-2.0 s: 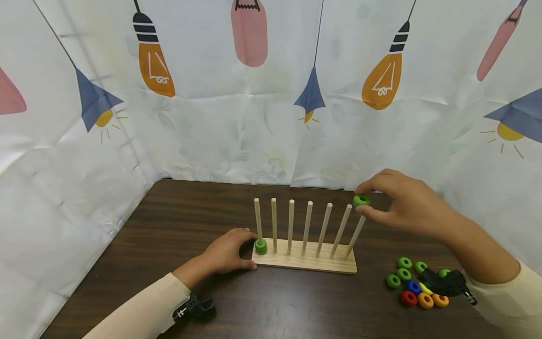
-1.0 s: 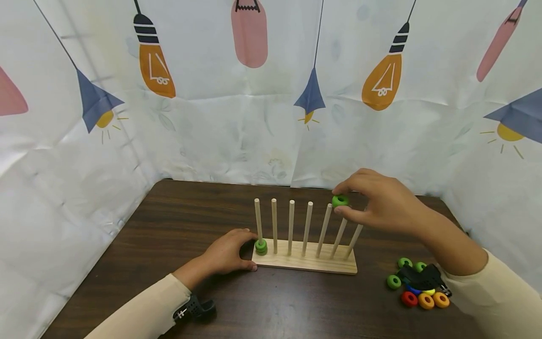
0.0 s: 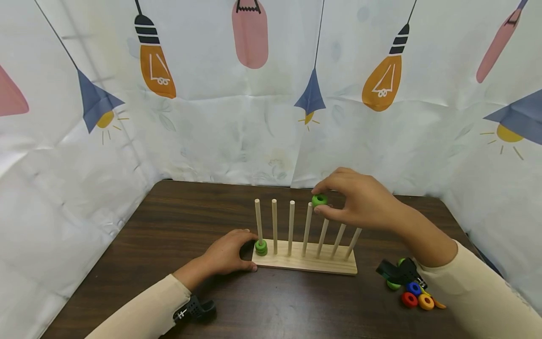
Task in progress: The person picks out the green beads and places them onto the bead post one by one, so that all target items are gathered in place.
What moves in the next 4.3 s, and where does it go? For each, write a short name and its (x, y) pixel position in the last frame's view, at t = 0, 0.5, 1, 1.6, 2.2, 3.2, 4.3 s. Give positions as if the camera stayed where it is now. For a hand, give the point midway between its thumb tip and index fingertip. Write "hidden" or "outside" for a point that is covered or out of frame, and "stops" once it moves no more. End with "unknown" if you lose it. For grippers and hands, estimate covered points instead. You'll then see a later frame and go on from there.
green wooden bead: (319, 201) (310, 199) (299, 198) (289, 198) (280, 196) (259, 194) (261, 241)
right hand: (308, 205) (300, 203) (288, 202) (278, 203) (268, 201) (246, 199) (289, 198)

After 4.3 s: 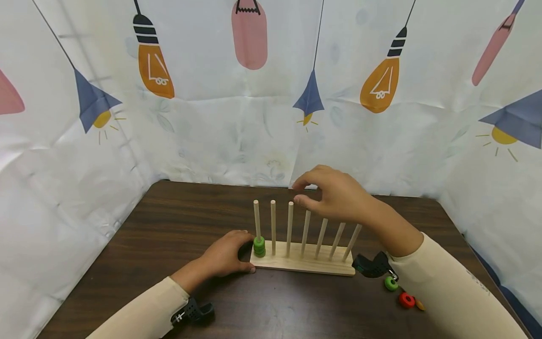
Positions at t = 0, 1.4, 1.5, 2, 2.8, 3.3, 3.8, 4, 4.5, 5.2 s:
green wooden bead: (445, 277) (445, 277) (445, 277) (445, 277) (443, 277) (444, 277) (430, 256) (419, 248) (407, 232) (395, 215)
right hand: (288, 198) (394, 227) (400, 232) (424, 257) (431, 280) (434, 280) (418, 260) (408, 253) (396, 239) (384, 219)

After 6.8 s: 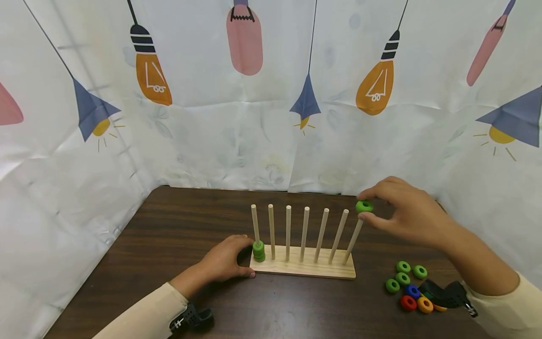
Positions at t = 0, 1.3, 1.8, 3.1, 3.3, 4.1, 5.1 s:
green wooden bead: (364, 207) (341, 206) (333, 206) (310, 204) (307, 204) (291, 203) (276, 201)
right hand: (355, 212) (331, 211) (322, 212) (299, 209) (295, 209) (280, 208) (263, 206)

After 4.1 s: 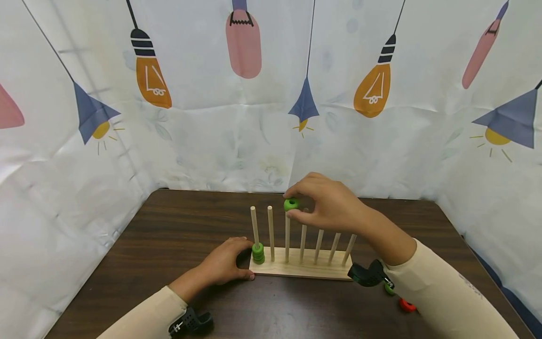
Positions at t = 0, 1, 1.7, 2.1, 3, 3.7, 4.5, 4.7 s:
green wooden bead: (290, 204) (275, 203) (259, 203) (253, 203) (257, 244) stops
right hand: (279, 209) (262, 208) (246, 208) (240, 209) (294, 203) (366, 213) (399, 251) (404, 259)

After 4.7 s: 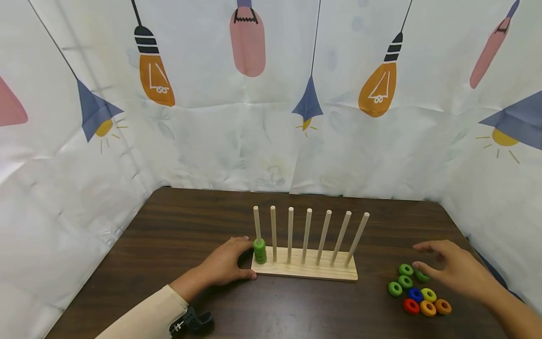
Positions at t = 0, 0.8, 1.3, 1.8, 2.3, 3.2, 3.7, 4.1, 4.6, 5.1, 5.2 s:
green wooden bead: (422, 276) (422, 275) (420, 268) (415, 249) (404, 232) (388, 214) (380, 210) (371, 209) (360, 208) (350, 208) (348, 208)
right hand: (409, 261) (416, 281) (413, 273) (409, 255) (399, 238) (383, 221) (376, 215) (366, 215) (355, 214) (345, 213) (343, 212)

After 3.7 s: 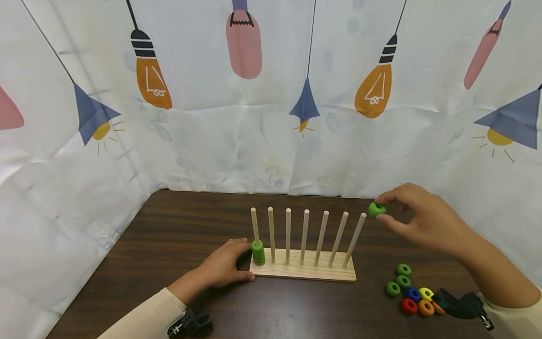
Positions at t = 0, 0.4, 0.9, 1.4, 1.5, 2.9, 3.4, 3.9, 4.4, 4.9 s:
green wooden bead: (377, 210) (367, 210) (356, 209) (347, 209) (344, 209) (313, 208) (301, 207) (291, 206) (279, 206) (267, 205)
right hand: (373, 215) (363, 215) (352, 214) (341, 213) (339, 213) (307, 212) (295, 212) (284, 210) (272, 210) (260, 209)

